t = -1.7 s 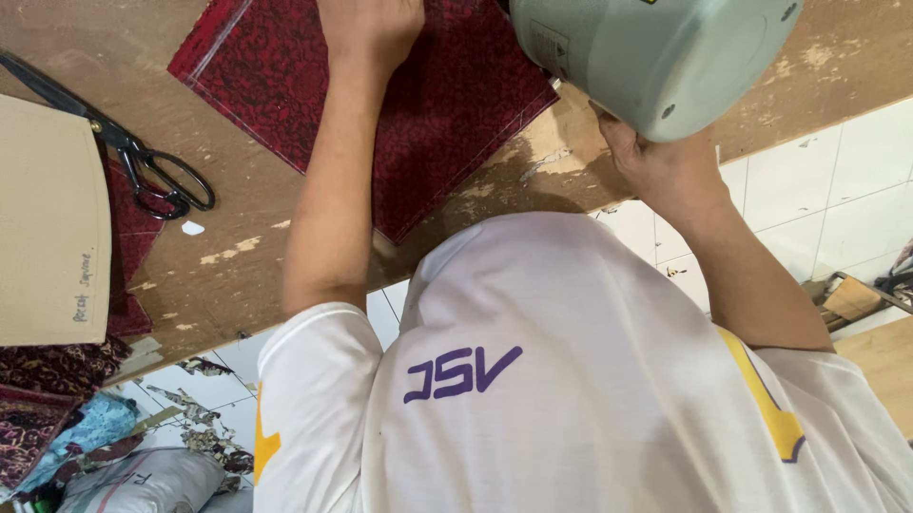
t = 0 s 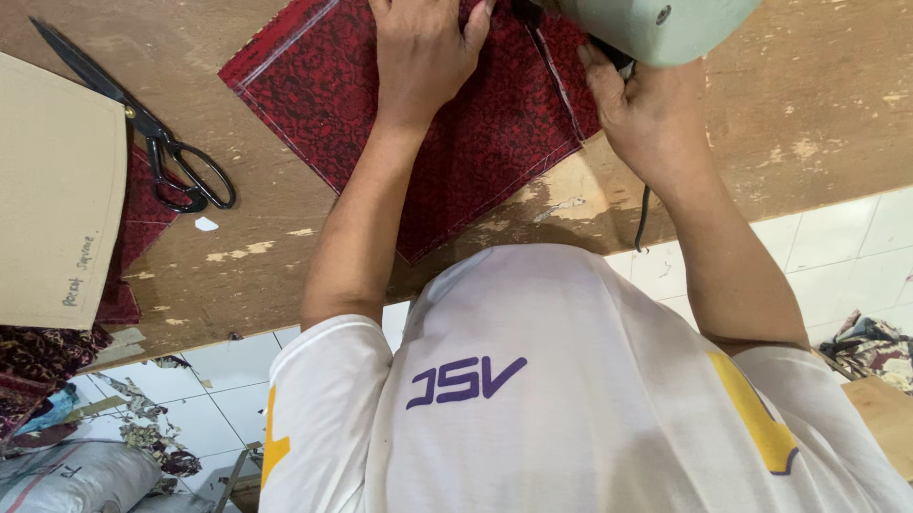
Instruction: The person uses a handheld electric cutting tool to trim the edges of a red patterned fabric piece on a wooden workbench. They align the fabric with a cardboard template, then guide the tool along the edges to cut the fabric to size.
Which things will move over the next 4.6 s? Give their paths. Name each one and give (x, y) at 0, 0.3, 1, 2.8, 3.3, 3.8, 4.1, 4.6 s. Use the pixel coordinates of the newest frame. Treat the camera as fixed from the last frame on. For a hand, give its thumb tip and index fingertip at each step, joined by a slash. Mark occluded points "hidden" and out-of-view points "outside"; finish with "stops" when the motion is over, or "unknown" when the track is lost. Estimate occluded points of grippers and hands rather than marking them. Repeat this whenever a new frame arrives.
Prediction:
grey electric fabric cutter: (642, 20) (635, 1) hidden hidden outside (807, 136) (774, 154) (765, 175)
red patterned fabric square: hidden hidden (422, 90) (417, 133) (401, 109) (417, 90) (420, 111) (415, 122)
right hand: (598, 55)/(596, 37) (580, 28)/(584, 8) outside unknown

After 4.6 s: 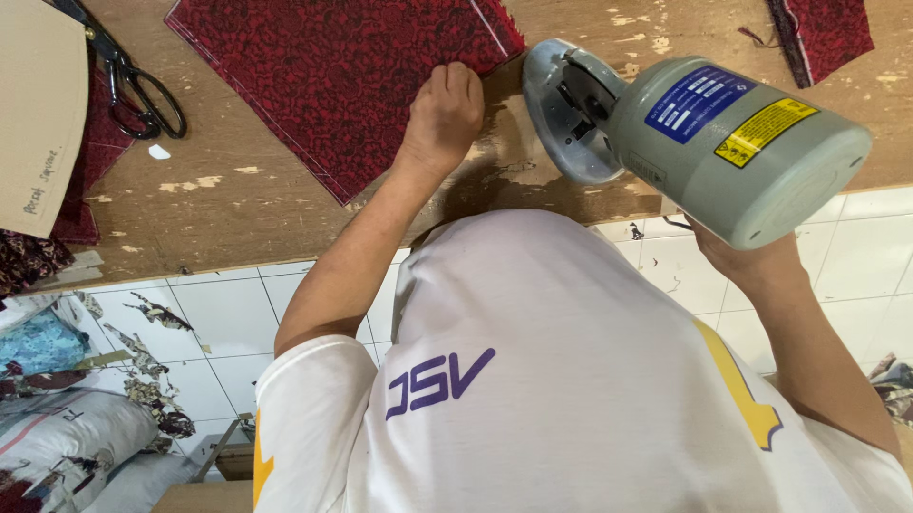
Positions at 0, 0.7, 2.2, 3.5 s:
grey electric fabric cutter: (706, 135) (649, 123) (621, 73) outside
red patterned fabric square: (342, 57) (339, 57) (337, 47) (335, 37)
left hand: (455, 100)/(460, 84) (456, 80)/(485, 49) (446, 9)/outside outside
right hand: (688, 198)/(679, 188) (635, 198)/(626, 186) (592, 152)/(589, 148) (552, 64)/(540, 50)

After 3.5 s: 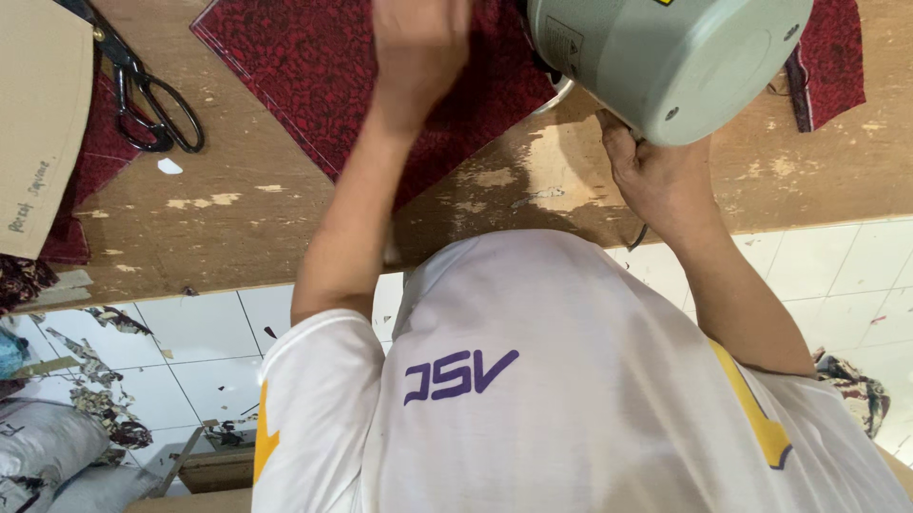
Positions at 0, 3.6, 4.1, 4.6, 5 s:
grey electric fabric cutter: (649, 50) hidden hidden outside (709, 61)
red patterned fabric square: (364, 57) (388, 36) (399, 38) (327, 86) (310, 107)
bunch of thin red fabric strips: hidden outside (666, 42) stops
left hand: (478, 13)/outside (639, 42)/(657, 17) (526, 84)/(525, 45) (356, 230)/(369, 205) (445, 152)/(440, 133)

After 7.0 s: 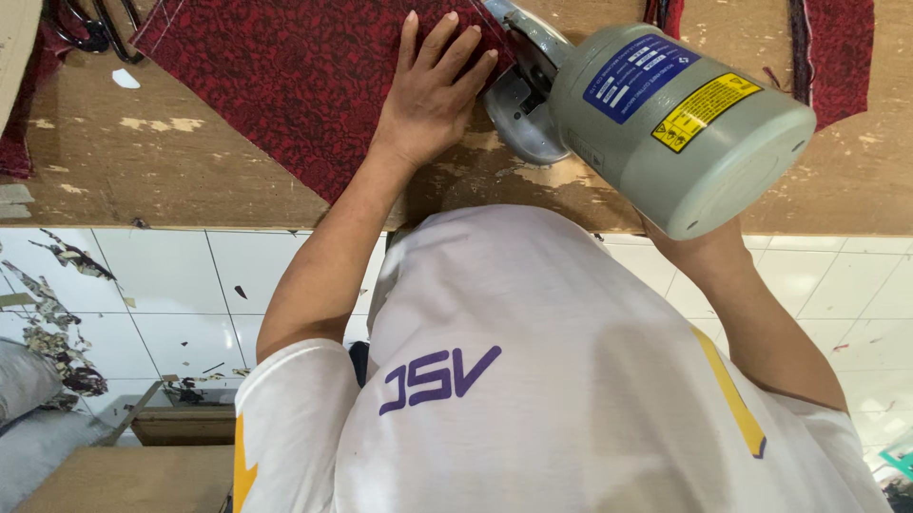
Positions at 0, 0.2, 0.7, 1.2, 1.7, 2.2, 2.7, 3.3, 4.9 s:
grey electric fabric cutter: (659, 117) (660, 117) (657, 103) (640, 70) (640, 38) outside outside outside outside
red patterned fabric square: (314, 60) (316, 60) (313, 56) (318, 55) (322, 55) (322, 47) (318, 40) (325, 39) (324, 32)
left hand: (467, 92)/(491, 52) (466, 88)/(490, 51) (475, 90)/(491, 51) (475, 79)/(482, 39) (450, 48)/(451, 3) (448, 41)/outside outside outside outside
right hand: (639, 188)/(633, 173) (640, 186)/(634, 173) (629, 172)/(626, 165) (613, 160)/(612, 139) (607, 125)/(602, 124) (593, 97)/(591, 85) (583, 82)/(582, 63) (571, 42)/(560, 25) outside

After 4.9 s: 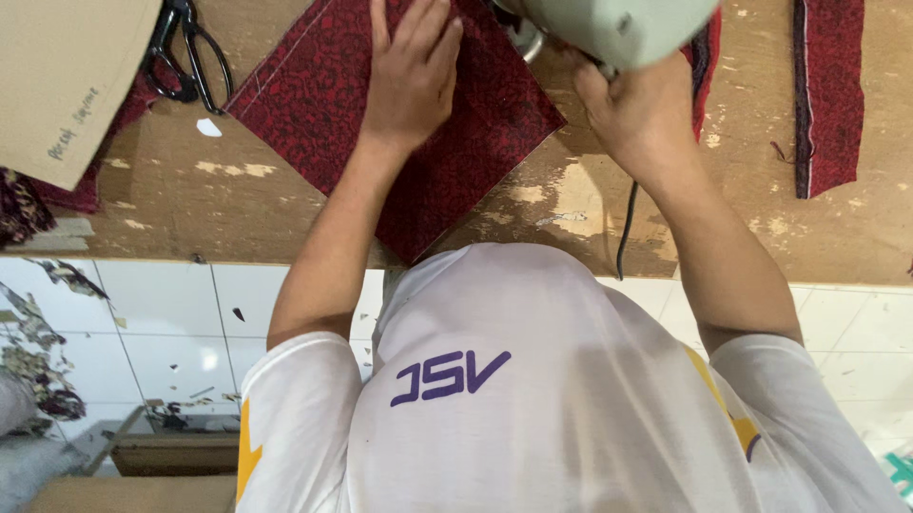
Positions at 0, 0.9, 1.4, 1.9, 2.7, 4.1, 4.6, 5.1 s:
grey electric fabric cutter: (606, 26) outside hidden hidden hidden hidden hidden hidden
red patterned fabric square: (397, 107) (401, 102) (401, 102) (401, 107) (400, 129) (387, 138) (383, 124) (377, 149)
left hand: (453, 52)/(463, 20) (583, 141)/(618, 114) (408, 123)/(394, 90) (330, 46)/(293, 43) (322, 177)/(308, 181) (306, 176)/(295, 176) (293, 130)/(281, 122) (297, 161)/(278, 135)
right hand: (585, 65)/(585, 44) outside unknown

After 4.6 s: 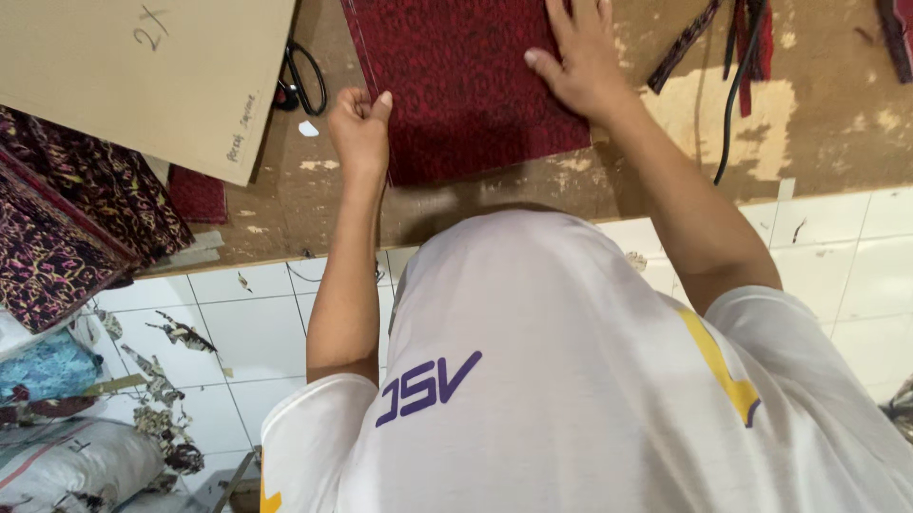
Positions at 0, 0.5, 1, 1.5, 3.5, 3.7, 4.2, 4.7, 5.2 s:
red patterned fabric square: (471, 74) (468, 99) (472, 91) (519, 67) hidden (11, 185) (54, 142) stops
bunch of thin red fabric strips: (749, 40) (749, 40) (749, 40) (749, 40) (749, 40) (749, 40) (740, 6) (784, 151) outside
left hand: (390, 98)/(378, 94) (393, 131)/(374, 110) (391, 127)/(384, 120) (532, 101)/(523, 92) unknown
right hand: (529, 56)/outside (528, 89)/(539, 33) (539, 96)/(570, 41) (563, 63)/(533, 55) (568, 93)/(579, 69) (612, 77)/(640, 37) (659, 88)/(672, 53) (688, 159)/(678, 134) (850, 100)/(870, 65)

